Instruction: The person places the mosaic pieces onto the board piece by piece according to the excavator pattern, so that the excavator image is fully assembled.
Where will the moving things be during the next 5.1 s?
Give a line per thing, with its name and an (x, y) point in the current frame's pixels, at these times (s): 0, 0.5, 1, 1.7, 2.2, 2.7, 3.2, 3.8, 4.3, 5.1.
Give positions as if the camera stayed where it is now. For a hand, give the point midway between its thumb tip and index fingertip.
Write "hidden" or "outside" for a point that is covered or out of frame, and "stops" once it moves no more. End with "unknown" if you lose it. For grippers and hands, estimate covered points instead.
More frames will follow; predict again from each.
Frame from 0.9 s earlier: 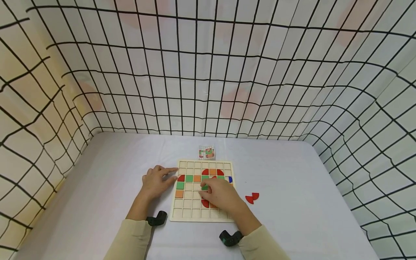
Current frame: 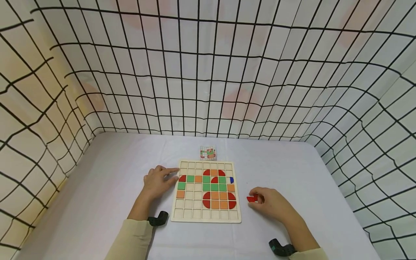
red quarter-circle tile: (251, 199) (251, 200) (247, 197) (213, 201) (193, 205) (182, 206) (180, 203) stops
right hand: (251, 199) (254, 201) (251, 199) (217, 204) (197, 207) (187, 207) (183, 203) (188, 202) (215, 195) (260, 195)

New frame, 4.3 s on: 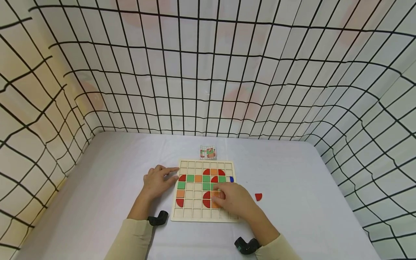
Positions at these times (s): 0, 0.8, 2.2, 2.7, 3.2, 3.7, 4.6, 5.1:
red quarter-circle tile: (258, 196) (259, 196) (256, 201) (256, 201) (250, 198) (231, 194) (192, 202) (188, 202)
right hand: (215, 195) (260, 195) (256, 203) (256, 203) (249, 199) (232, 197) (191, 205) (190, 203)

